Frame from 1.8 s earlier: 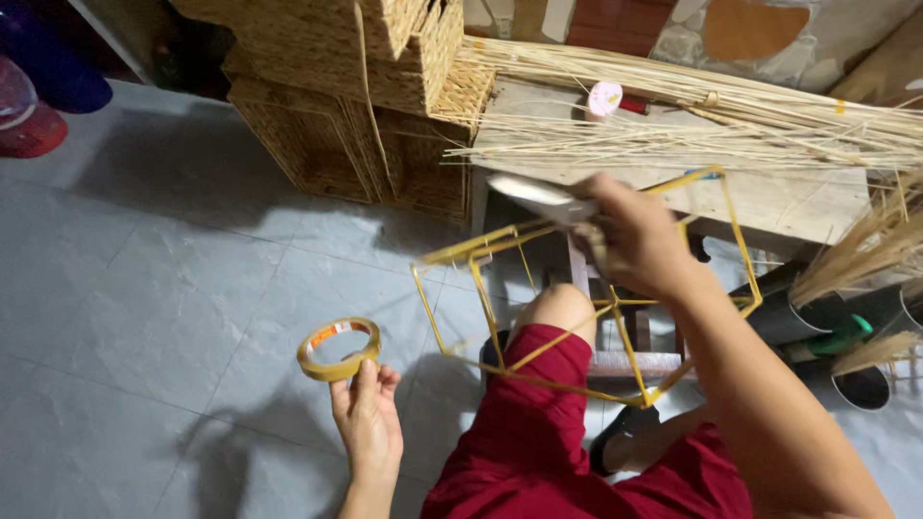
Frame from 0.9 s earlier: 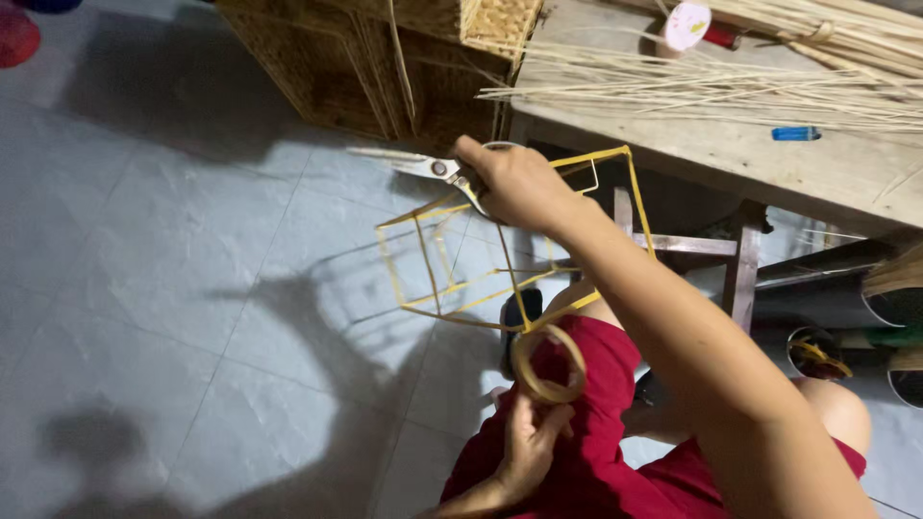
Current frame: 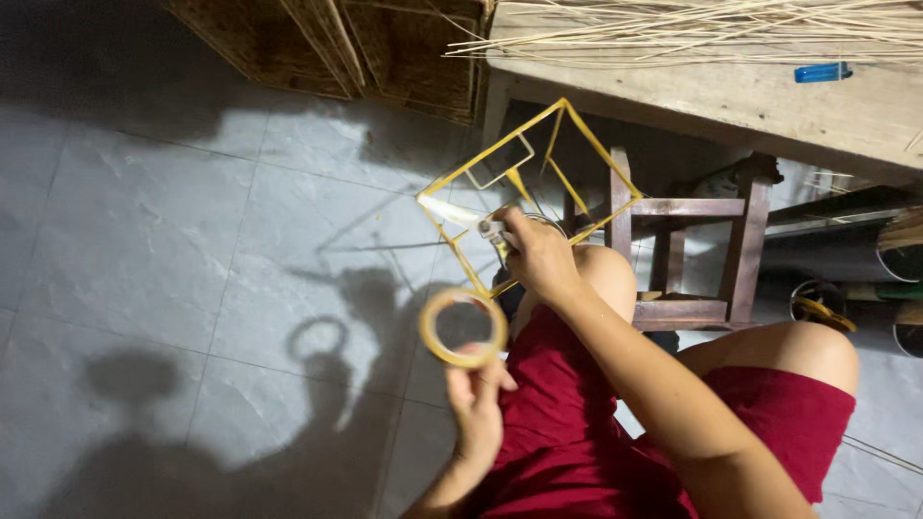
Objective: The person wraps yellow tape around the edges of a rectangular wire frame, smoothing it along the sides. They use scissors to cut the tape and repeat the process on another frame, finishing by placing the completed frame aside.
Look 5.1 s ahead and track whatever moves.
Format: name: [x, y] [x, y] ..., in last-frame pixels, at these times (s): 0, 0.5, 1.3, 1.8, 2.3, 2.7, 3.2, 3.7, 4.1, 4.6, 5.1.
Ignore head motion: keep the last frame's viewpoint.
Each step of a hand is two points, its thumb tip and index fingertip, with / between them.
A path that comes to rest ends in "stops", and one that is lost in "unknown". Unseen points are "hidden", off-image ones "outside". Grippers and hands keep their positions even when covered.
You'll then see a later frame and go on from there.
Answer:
yellow-taped wire frame: [526, 202] [511, 197] [427, 180] stops
bare wire frame: [883, 458] [883, 458] [883, 458] [883, 458] [883, 458] outside outside outside outside outside [852, 424]
roll of yellow tape: [461, 327] [424, 195] [340, 204] [726, 287] [767, 327] [759, 332] [745, 324] [699, 319] [632, 342] [694, 410] [717, 415]
metal scissors: [493, 229] [641, 223] [801, 381] outside outside outside outside outside outside outside outside
left hand: [493, 362]/[486, 351] [444, 196]/[423, 189] [380, 210]/[363, 204] [713, 337]/[717, 318] [739, 366]/[743, 349] [733, 368]/[737, 351] [724, 363]/[721, 353] [692, 366]/[691, 349] [632, 385]/[629, 364] [698, 457]/[689, 434] [722, 469]/[712, 436]
right hand: [508, 245]/[500, 215] [586, 215]/[602, 205] [738, 350]/[748, 345] outside outside outside outside outside outside [897, 483]/[890, 477] outside/[824, 516]

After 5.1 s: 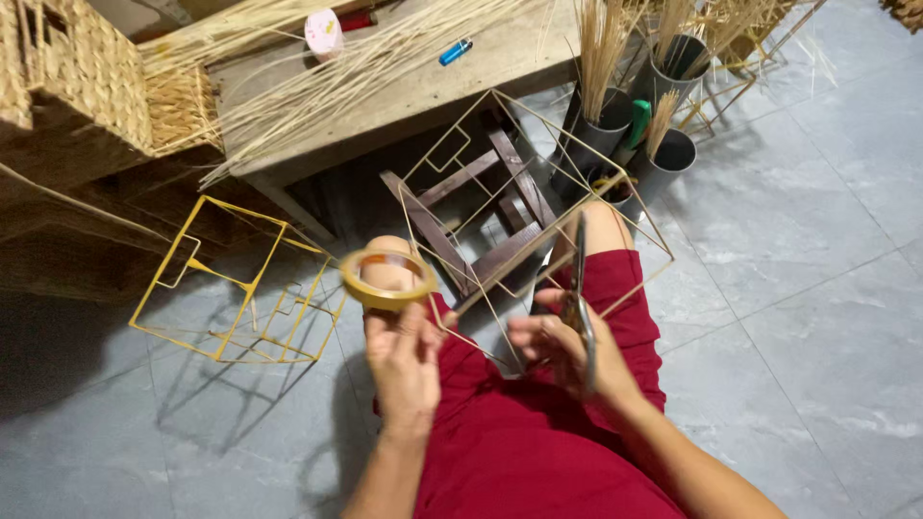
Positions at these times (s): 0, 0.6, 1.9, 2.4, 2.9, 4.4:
bare wire frame: [526, 231] [500, 247] [510, 223] stops
roll of yellow tape: [387, 277] [328, 253] [312, 309] [309, 325] [356, 343] [470, 285]
metal scissors: [578, 303] [643, 310] [563, 94] [503, 49] [513, 67] [513, 67]
left hand: [417, 308]/[404, 293] [360, 284]/[344, 260] [362, 344]/[347, 325] [348, 319]/[377, 331] [392, 365]/[399, 362] [381, 281]/[383, 270]
right hand: [549, 316]/[541, 298] [607, 321]/[615, 294] [556, 86]/[562, 59] [496, 25]/[498, 4] [604, 87]/[590, 74] [509, 285]/[505, 308]

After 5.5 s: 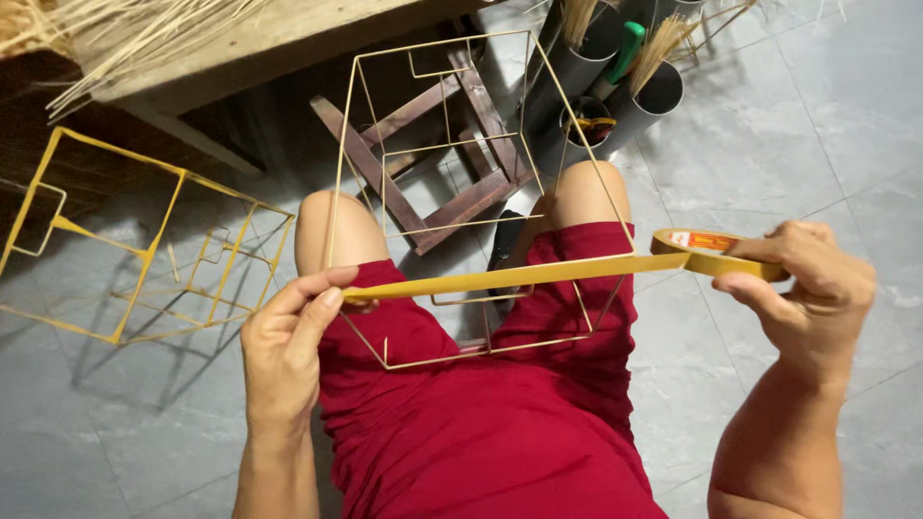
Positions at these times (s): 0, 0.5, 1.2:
roll of yellow tape: [718, 254] [663, 249] [642, 241]
left hand: [334, 294]/[349, 276] [351, 298]/[348, 275] [433, 296]/[425, 287]
right hand: [709, 275]/[740, 258] [667, 249]/[679, 248] [472, 284]/[443, 243]

